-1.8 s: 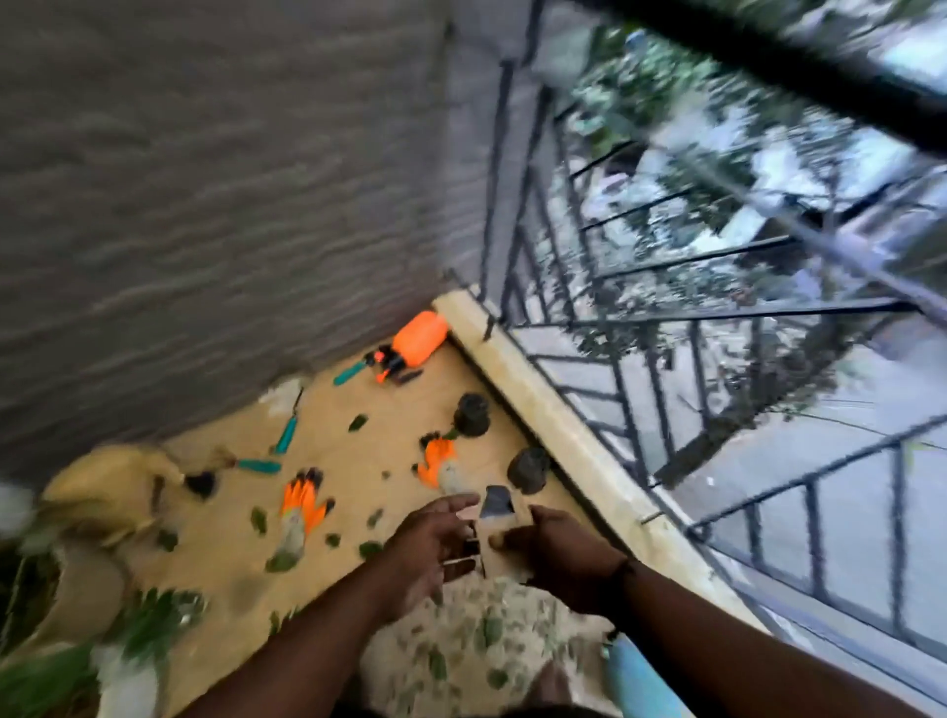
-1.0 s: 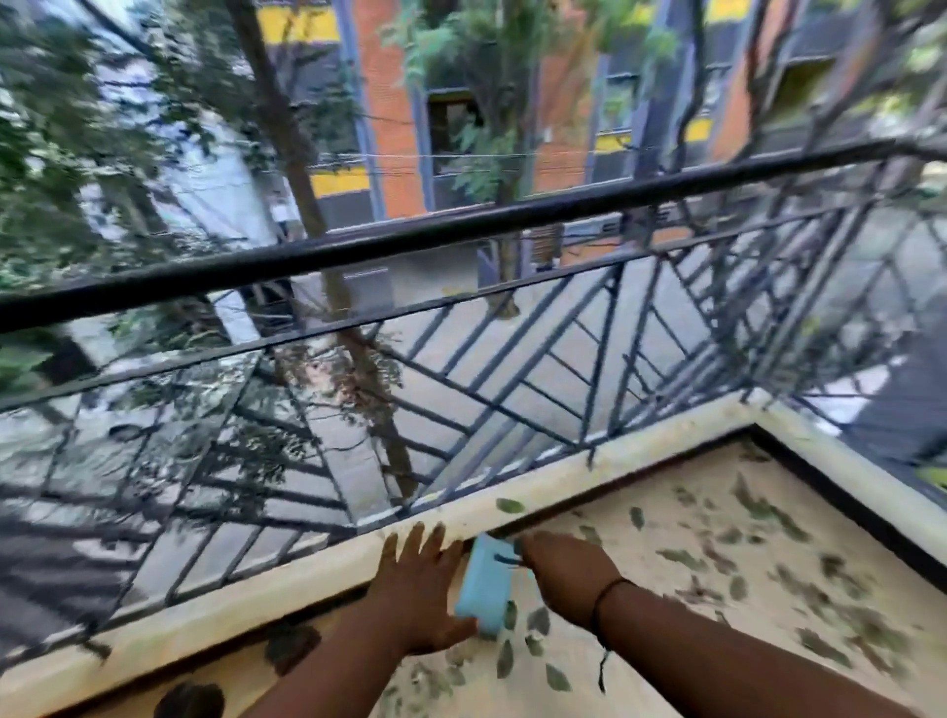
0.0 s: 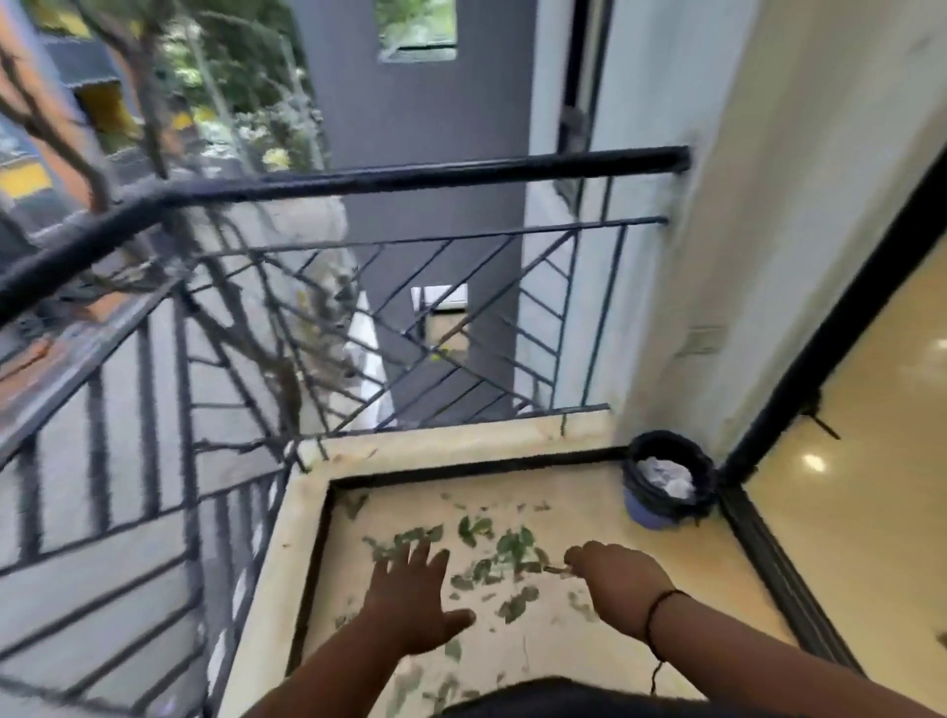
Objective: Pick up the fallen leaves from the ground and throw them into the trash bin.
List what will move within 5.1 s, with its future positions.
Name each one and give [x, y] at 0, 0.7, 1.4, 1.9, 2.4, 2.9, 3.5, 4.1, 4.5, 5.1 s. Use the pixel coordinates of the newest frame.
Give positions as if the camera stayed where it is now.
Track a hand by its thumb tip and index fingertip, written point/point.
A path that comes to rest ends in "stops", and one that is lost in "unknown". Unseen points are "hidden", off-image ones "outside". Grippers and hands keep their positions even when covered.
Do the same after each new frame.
small brown cardboard piece: [555, 570] [640, 522] [656, 477] [656, 477] [656, 477] [656, 477] [656, 477] [656, 477] [656, 477] hidden
left hand: [474, 611]/[445, 541] [579, 441]/[566, 414] [615, 425]/[610, 413] unknown
right hand: [599, 574]/[568, 553] [664, 491]/[652, 474] [693, 444]/[702, 438] unknown

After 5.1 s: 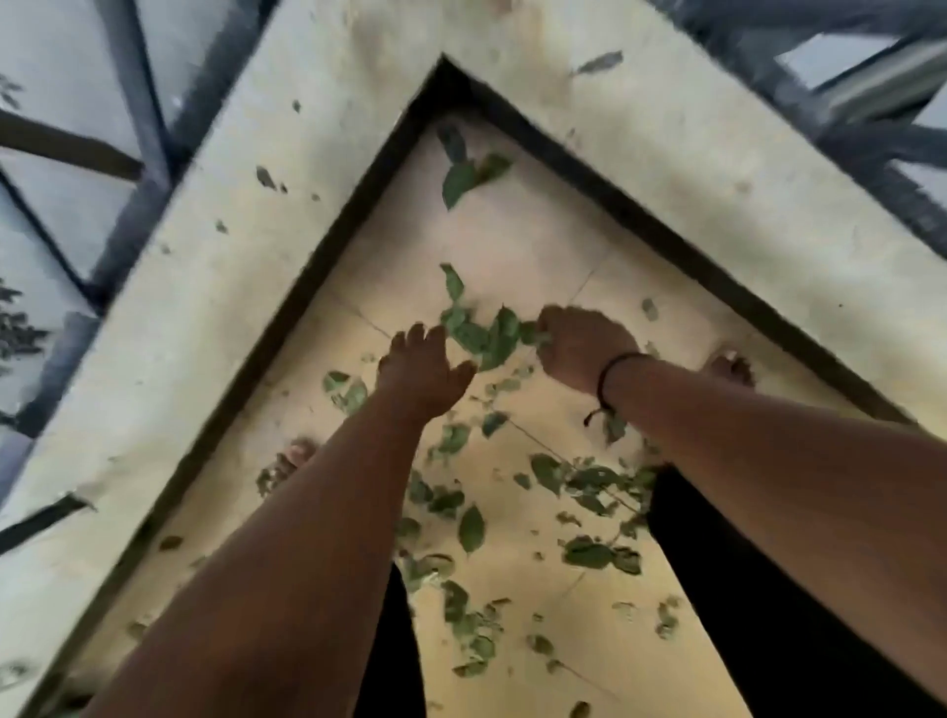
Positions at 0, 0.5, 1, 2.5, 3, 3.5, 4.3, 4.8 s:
bunch of green leaves: [491, 338] [491, 338] [491, 338] [417, 312] [417, 313] [413, 318] [420, 342] [411, 325]
left hand: [472, 361]/[437, 325] [445, 285]/[429, 271] [432, 270]/[422, 267] [417, 290]/[420, 259] [416, 286]/[425, 272] [399, 265]/[420, 286] [401, 305]/[423, 309] [391, 286]/[411, 293]
right hand: [546, 345]/[542, 325] [488, 168]/[475, 142] [484, 211]/[482, 213] [467, 189]/[488, 179] [467, 222]/[479, 219] [446, 274]/[458, 255] [462, 285]/[463, 268] [467, 319]/[485, 316]

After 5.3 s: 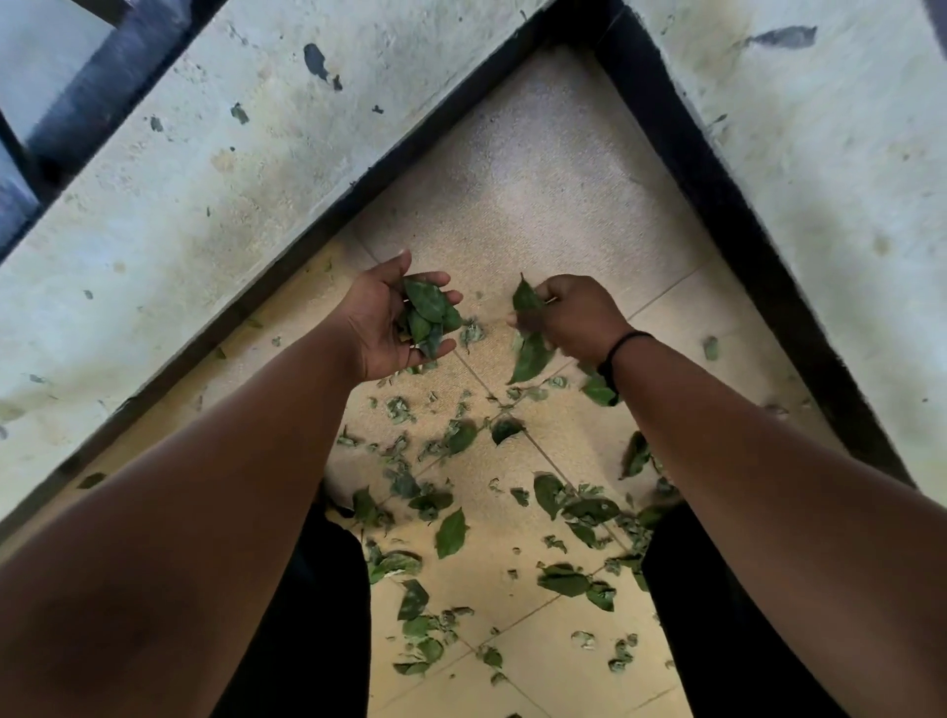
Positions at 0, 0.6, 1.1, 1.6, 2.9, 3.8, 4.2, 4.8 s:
bunch of green leaves: [428, 314] [463, 308] [496, 328] [512, 331] [512, 311] [501, 307] [504, 302] [510, 315]
left hand: [407, 254]/[445, 285] [458, 248]/[484, 277] [501, 262]/[528, 300] [525, 262]/[546, 297] [496, 229]/[541, 292] [488, 231]/[542, 277] [473, 234]/[546, 271] [482, 254]/[544, 278]
right hand: [505, 317]/[522, 312] [531, 344]/[557, 306] [529, 351]/[531, 332] [582, 364]/[581, 323] [597, 354]/[614, 348] [598, 400]/[611, 347] [606, 378]/[606, 369] [611, 267]/[624, 281]

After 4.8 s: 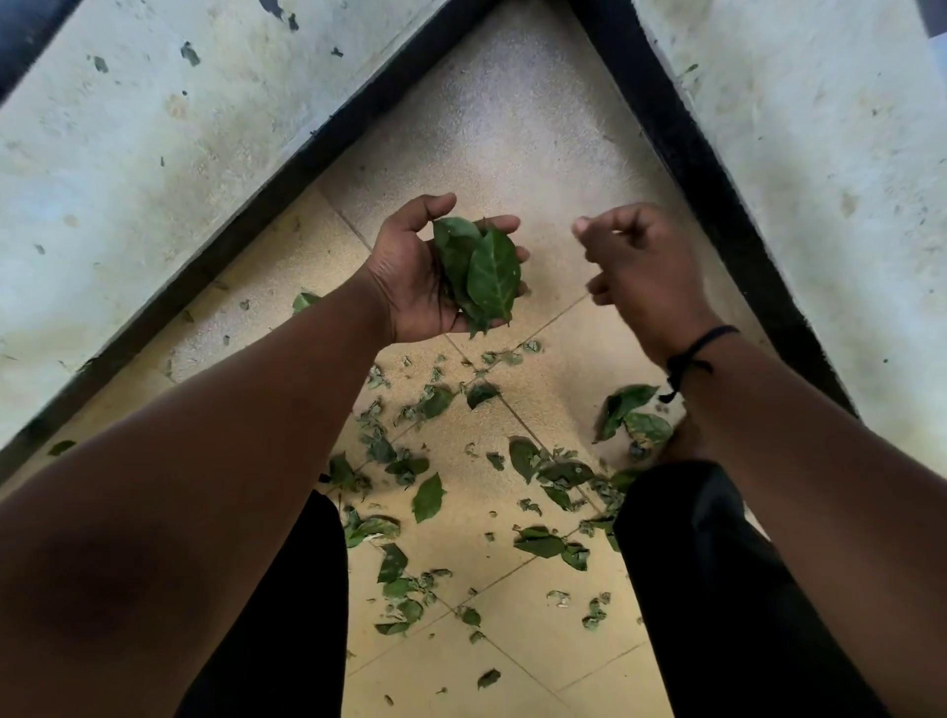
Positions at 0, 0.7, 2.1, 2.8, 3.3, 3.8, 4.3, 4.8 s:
bunch of green leaves: [478, 271] [444, 360] [522, 385] [515, 394] [522, 387] [536, 440] [874, 666] outside
left hand: [449, 208]/[511, 233] [409, 300]/[477, 339] [563, 355]/[597, 391] [566, 370]/[599, 402] [563, 364]/[600, 408] [622, 441]/[639, 464] outside outside
right hand: [576, 219]/[590, 234] [682, 443]/[676, 448] [628, 409]/[637, 377] [648, 460]/[655, 450] [564, 403]/[583, 377] [672, 466]/[660, 455] outside outside

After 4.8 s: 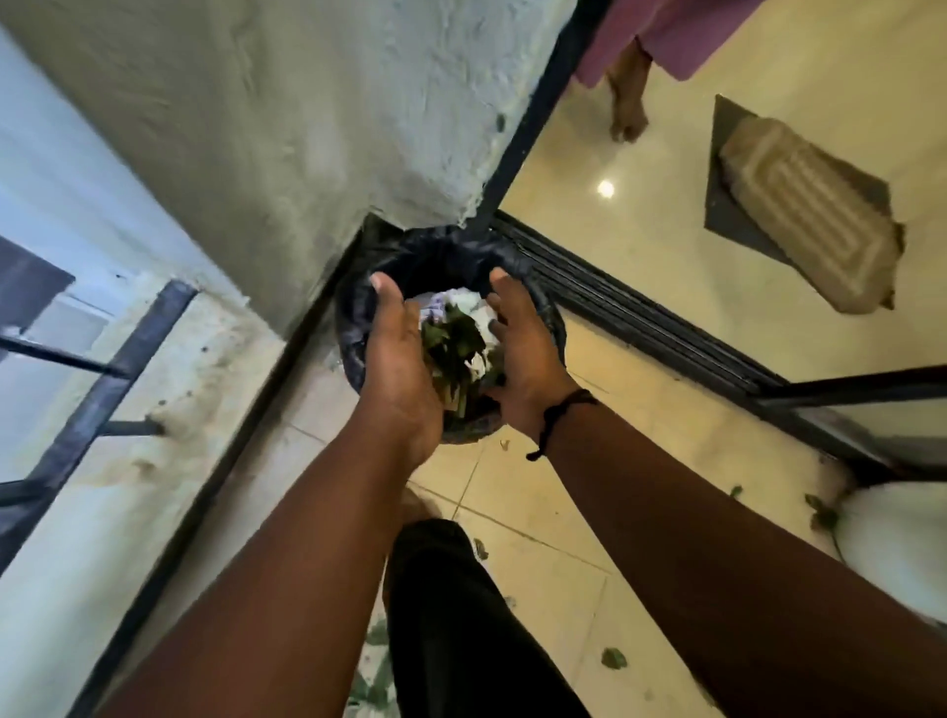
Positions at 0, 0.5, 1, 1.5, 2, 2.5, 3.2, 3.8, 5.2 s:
bunch of green leaves: [344, 678] [344, 678] [344, 678] [344, 678] [344, 678] [344, 678] [344, 678] [339, 679] [540, 559]
left hand: [385, 272]/[447, 288] [256, 669]/[261, 632] outside outside outside outside outside outside/[314, 702] [526, 521]/[545, 508]
right hand: [481, 268]/[473, 289] [245, 611]/[263, 558] outside outside outside [385, 643]/[387, 615] [334, 656]/[332, 653] [360, 655]/[358, 653] [545, 562]/[553, 547]

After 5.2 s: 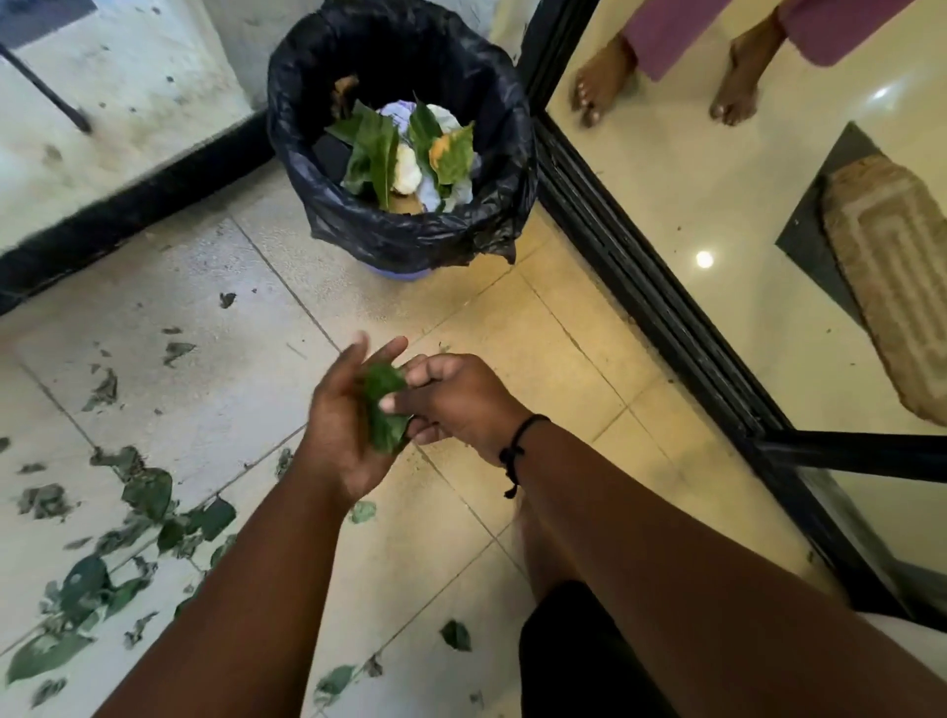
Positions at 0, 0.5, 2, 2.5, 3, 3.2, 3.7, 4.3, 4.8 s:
bunch of green leaves: [383, 406] [155, 699] outside outside outside outside outside outside outside
left hand: [377, 335]/[417, 353] [128, 636]/[187, 591] outside outside outside outside outside outside/[19, 703] outside
right hand: [384, 406]/[401, 393] [156, 645]/[203, 593] outside [87, 583]/[89, 575] outside outside/[6, 651] [131, 503]/[159, 501] [59, 691]/[66, 678] outside

